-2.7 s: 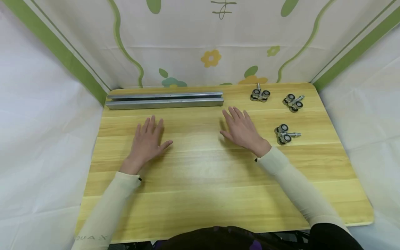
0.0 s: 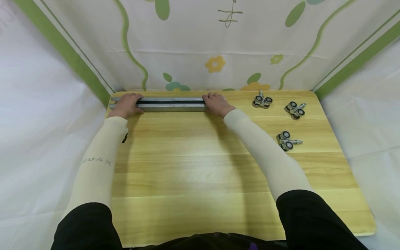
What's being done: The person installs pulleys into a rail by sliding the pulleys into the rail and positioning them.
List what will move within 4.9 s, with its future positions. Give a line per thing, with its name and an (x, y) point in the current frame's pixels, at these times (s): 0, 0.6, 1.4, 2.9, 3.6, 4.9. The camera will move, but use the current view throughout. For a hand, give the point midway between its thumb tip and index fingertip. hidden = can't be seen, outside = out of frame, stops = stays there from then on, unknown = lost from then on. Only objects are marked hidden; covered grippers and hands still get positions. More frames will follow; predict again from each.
silver metal channel rail: (167, 104) (168, 108) (174, 124) (179, 141) stops
left hand: (141, 104) (142, 108) (146, 125) (148, 143) stops
right hand: (204, 105) (207, 108) (215, 122) (220, 141) (228, 137) (304, 136)

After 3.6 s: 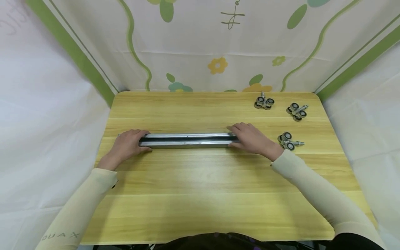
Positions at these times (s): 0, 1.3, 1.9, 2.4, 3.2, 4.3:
four-wheel metal pulley with bolt: (288, 142) (288, 142) (287, 142) (286, 142) (283, 141) (275, 140)
right hand: (229, 137) (305, 137) (297, 145) (296, 147) (294, 144) (280, 137)

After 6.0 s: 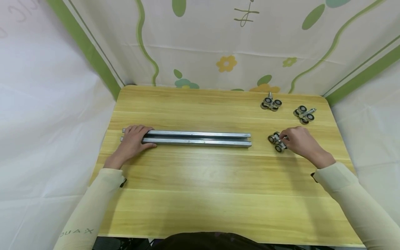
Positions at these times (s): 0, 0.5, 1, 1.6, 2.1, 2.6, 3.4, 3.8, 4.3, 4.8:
four-wheel metal pulley with bolt: (279, 142) (270, 141) (263, 141) (257, 141) (256, 141) (254, 141) (253, 141) (252, 141) (249, 140) (246, 139)
right hand: (282, 139) (275, 139) (268, 139) (261, 140) (259, 141) (257, 141) (254, 139) (253, 139) (250, 139) (246, 138)

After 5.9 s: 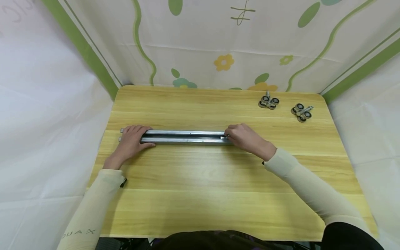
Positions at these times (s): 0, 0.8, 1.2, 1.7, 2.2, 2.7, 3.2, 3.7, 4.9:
four-wheel metal pulley with bolt: (226, 138) (210, 137) (202, 137) (193, 137) (188, 137) stops
left hand: (151, 137) (151, 137) (151, 137) (151, 137) (151, 137) (151, 137) (152, 137) (159, 133) (192, 129)
right hand: (227, 137) (210, 138) (202, 137) (192, 136) (188, 136) (185, 134) (205, 133) (220, 136) (223, 138)

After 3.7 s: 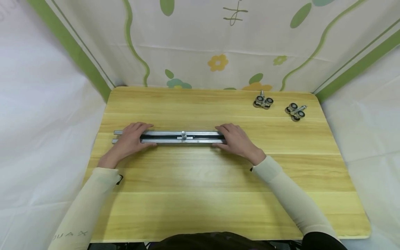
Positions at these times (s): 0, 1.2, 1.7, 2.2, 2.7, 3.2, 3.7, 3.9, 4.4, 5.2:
four-wheel metal pulley with bolt: (184, 137) (184, 137) (185, 137) (185, 137) (179, 136) (173, 136) (167, 136) (165, 137) (161, 136) (155, 136)
left hand: (153, 135) (186, 130) (187, 139) (187, 139) (181, 138) (175, 139) (168, 138) (167, 138) (163, 138) (155, 138)

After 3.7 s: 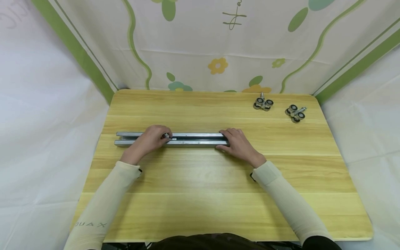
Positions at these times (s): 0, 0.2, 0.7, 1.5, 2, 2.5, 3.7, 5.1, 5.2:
four-wheel metal pulley with bolt: (168, 138) (166, 138) (163, 137) (156, 137) (151, 137) (145, 137) (132, 137) (128, 137) (128, 137)
left hand: (170, 139) (168, 139) (164, 139) (157, 139) (151, 139) (144, 139) (132, 138) (126, 133) (127, 134)

